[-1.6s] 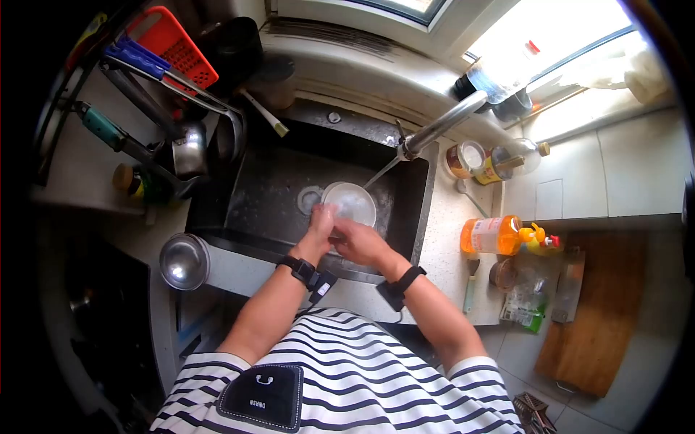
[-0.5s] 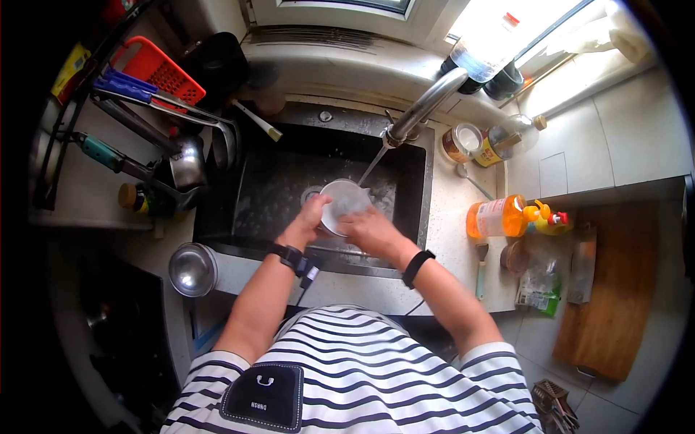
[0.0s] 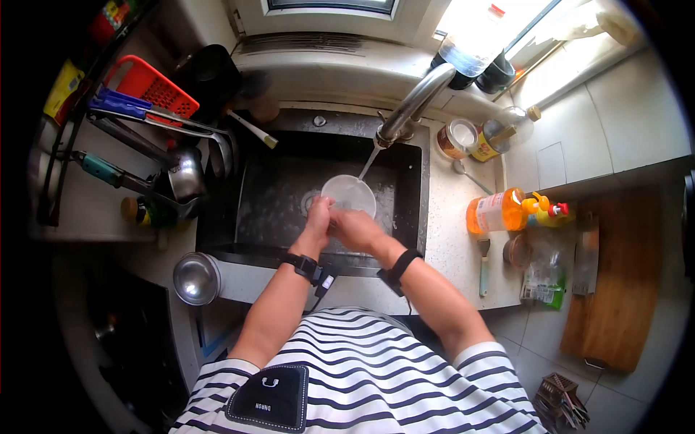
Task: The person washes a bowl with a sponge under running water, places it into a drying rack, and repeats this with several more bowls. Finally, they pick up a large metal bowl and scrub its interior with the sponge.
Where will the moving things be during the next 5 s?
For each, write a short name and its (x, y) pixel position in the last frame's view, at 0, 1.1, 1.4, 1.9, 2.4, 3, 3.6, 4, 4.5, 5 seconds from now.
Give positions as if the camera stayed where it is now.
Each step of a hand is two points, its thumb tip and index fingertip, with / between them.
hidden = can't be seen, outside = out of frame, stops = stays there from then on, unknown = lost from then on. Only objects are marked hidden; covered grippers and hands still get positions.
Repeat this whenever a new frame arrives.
white ceramic bowl: (350, 200) (347, 199) (345, 209) (343, 205) (339, 214) (347, 198) (335, 202) (341, 207) (350, 221) (326, 201)
gray scrubbing sponge: (335, 216) (332, 220) (343, 241) (326, 229) (347, 223) (333, 219) (340, 221) (359, 197) (352, 205) (352, 202)
left hand: (329, 198)/(332, 196) (325, 195)/(327, 190) (326, 199)/(334, 196) (320, 195)/(330, 193) (322, 198)/(336, 195) (324, 201)/(333, 200) (328, 219)/(320, 201) (335, 227)/(318, 199) (341, 238)/(334, 207) (321, 218)/(304, 194)
right hand: (337, 231)/(332, 225) (324, 237)/(321, 218) (347, 252)/(344, 242) (321, 244)/(327, 230) (342, 245)/(341, 237) (331, 233)/(334, 220) (335, 232)/(337, 222) (355, 212)/(372, 187) (355, 209)/(355, 194) (338, 219)/(335, 223)

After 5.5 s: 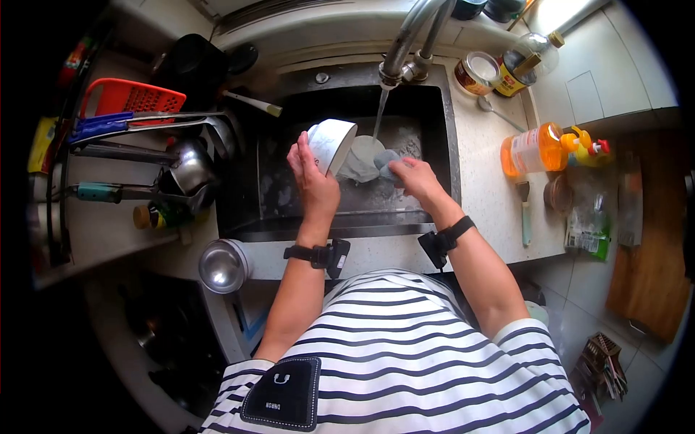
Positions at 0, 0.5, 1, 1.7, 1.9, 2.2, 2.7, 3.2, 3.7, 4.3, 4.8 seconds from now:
white ceramic bowl: (330, 148) (348, 158) (367, 155) (357, 145) (360, 149) (356, 149) (355, 149) (359, 148) (359, 149) (359, 149) (353, 142)
gray scrubbing sponge: (388, 165) (372, 170) (379, 139) (377, 130) (378, 170) (378, 170) (374, 166) (377, 173) (376, 171) (376, 168) (373, 181)
left hand: (322, 166)/(305, 132) (337, 177)/(313, 146) (354, 170)/(342, 135) (349, 160)/(335, 128) (347, 163)/(335, 132) (347, 164)/(331, 136) (347, 170)/(327, 139) (351, 167)/(333, 134) (357, 170)/(333, 139) (355, 169)/(332, 138) (347, 163)/(327, 135)
right hand: (391, 163)/(391, 170) (367, 165)/(384, 161) (377, 138)/(385, 134) (372, 131)/(385, 126) (375, 137)/(383, 134) (377, 142)/(383, 134) (379, 139)/(382, 149) (379, 139)/(383, 147) (381, 140)/(385, 144) (378, 139)/(382, 147) (370, 152)/(371, 144)

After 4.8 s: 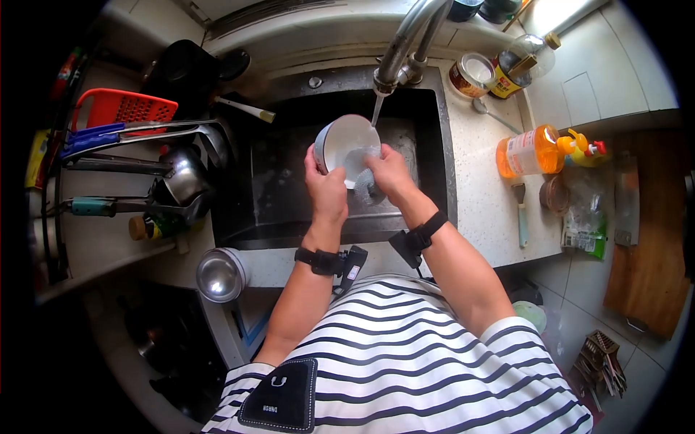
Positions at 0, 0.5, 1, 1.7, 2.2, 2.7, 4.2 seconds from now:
white ceramic bowl: (347, 149) (358, 158) (356, 159) (358, 162) (365, 174) (372, 185) (377, 150)
gray scrubbing sponge: (368, 187) (372, 187) (380, 187) (430, 175) (377, 151) (379, 140) (400, 128)
left hand: (342, 171)/(321, 142) (354, 177)/(335, 147) (349, 178)/(333, 147) (350, 182)/(356, 169) (358, 199)/(373, 186) (362, 206)/(379, 197) (330, 158)/(385, 174)
right hand: (365, 158)/(365, 150) (375, 152)/(382, 145) (378, 152)/(383, 142) (442, 155)/(432, 150) (385, 146)/(384, 141) (382, 139)/(379, 135) (409, 148)/(402, 121)

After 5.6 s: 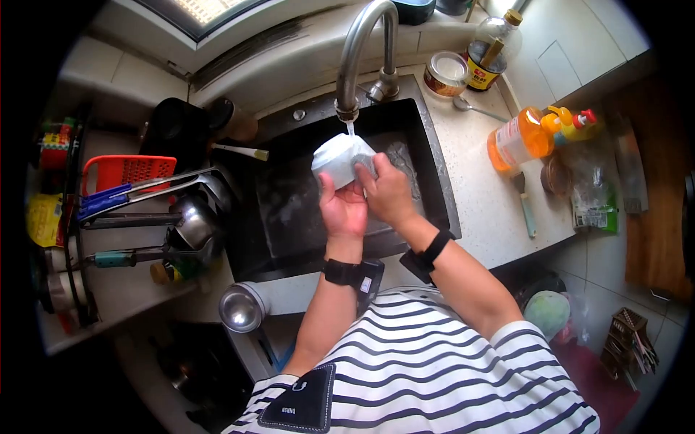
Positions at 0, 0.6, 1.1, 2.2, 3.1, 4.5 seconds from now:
white ceramic bowl: (343, 162) (342, 154) (349, 166) (355, 173) (360, 187) (362, 193)
gray scrubbing sponge: (364, 167) (365, 151) (391, 191) (381, 199) (353, 173) (363, 216)
left hand: (319, 175)/(333, 155) (314, 169)/(327, 150) (311, 176)/(333, 158) (341, 185)/(355, 172) (331, 185)/(348, 172) (335, 185)/(336, 178)
right hand: (359, 166)/(371, 164) (358, 154)/(365, 143) (379, 154)/(370, 169) (392, 204)/(381, 187) (357, 179)/(356, 171) (372, 238)/(360, 227)

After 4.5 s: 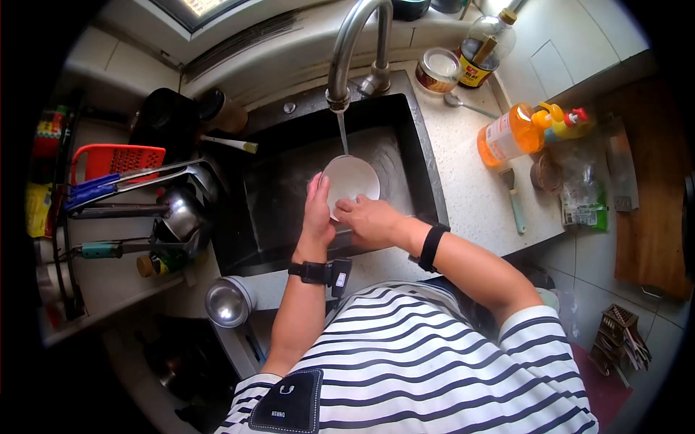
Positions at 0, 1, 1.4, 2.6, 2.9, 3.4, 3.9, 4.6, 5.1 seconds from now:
white ceramic bowl: (351, 186) (342, 166) (309, 150) (294, 176) (245, 218) (222, 304) (228, 306) (222, 309) (222, 309)
gray scrubbing sponge: (351, 208) (404, 195) (423, 211) (422, 211) (409, 214) (397, 214) (399, 214) (386, 184) (382, 197)
left hand: (323, 177)/(325, 170) (330, 177)/(316, 157) (314, 170)/(317, 157) (274, 202)/(262, 174) (227, 243)/(207, 233) (197, 311)/(201, 319) (209, 310)/(206, 314) (299, 225)/(304, 219) (290, 231)/(295, 227)
right hand: (360, 231)/(348, 219) (396, 205)/(397, 191) (409, 206)/(412, 196) (412, 211)/(412, 201) (398, 215)/(397, 206) (385, 215)/(384, 207) (382, 210)/(382, 201) (370, 171)/(380, 175) (368, 184)/(375, 186)

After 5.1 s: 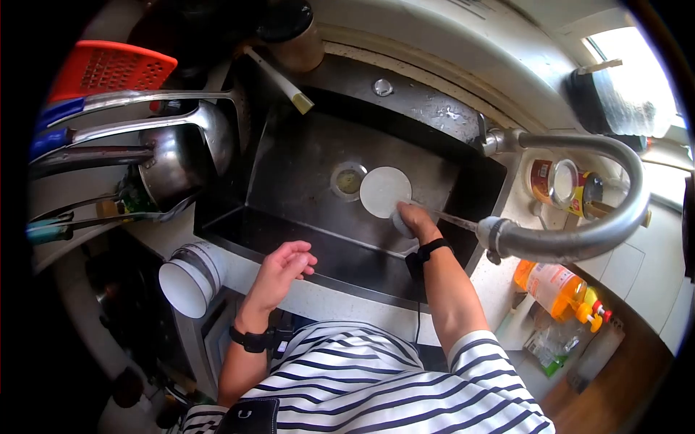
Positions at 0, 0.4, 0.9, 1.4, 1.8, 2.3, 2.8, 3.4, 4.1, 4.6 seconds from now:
gray scrubbing sponge: (402, 222) (404, 227) (413, 265) (369, 264) (379, 260) (358, 269) (393, 274) (392, 269) (398, 251) (395, 243)
white ceramic bowl: (386, 192) (385, 202) (377, 225) (386, 228) (379, 237) (375, 235) (378, 240) (384, 251) (384, 260) (386, 271)
left hand: (304, 256)/(310, 247) (316, 249)/(322, 238) (359, 233)/(366, 209) (367, 229)/(374, 217) (357, 224)/(366, 219) (357, 216)/(371, 214) (362, 228)/(368, 223) (367, 238)/(371, 228) (368, 242)/(372, 233) (377, 257)/(381, 245)
right hand: (398, 204)/(401, 204) (401, 216)/(400, 220) (398, 241)/(394, 250) (365, 280)/(369, 249) (382, 271)/(375, 261) (378, 283)/(367, 273) (402, 282)/(386, 273) (408, 269)/(398, 258) (388, 286)/(384, 269) (390, 277)/(381, 256)

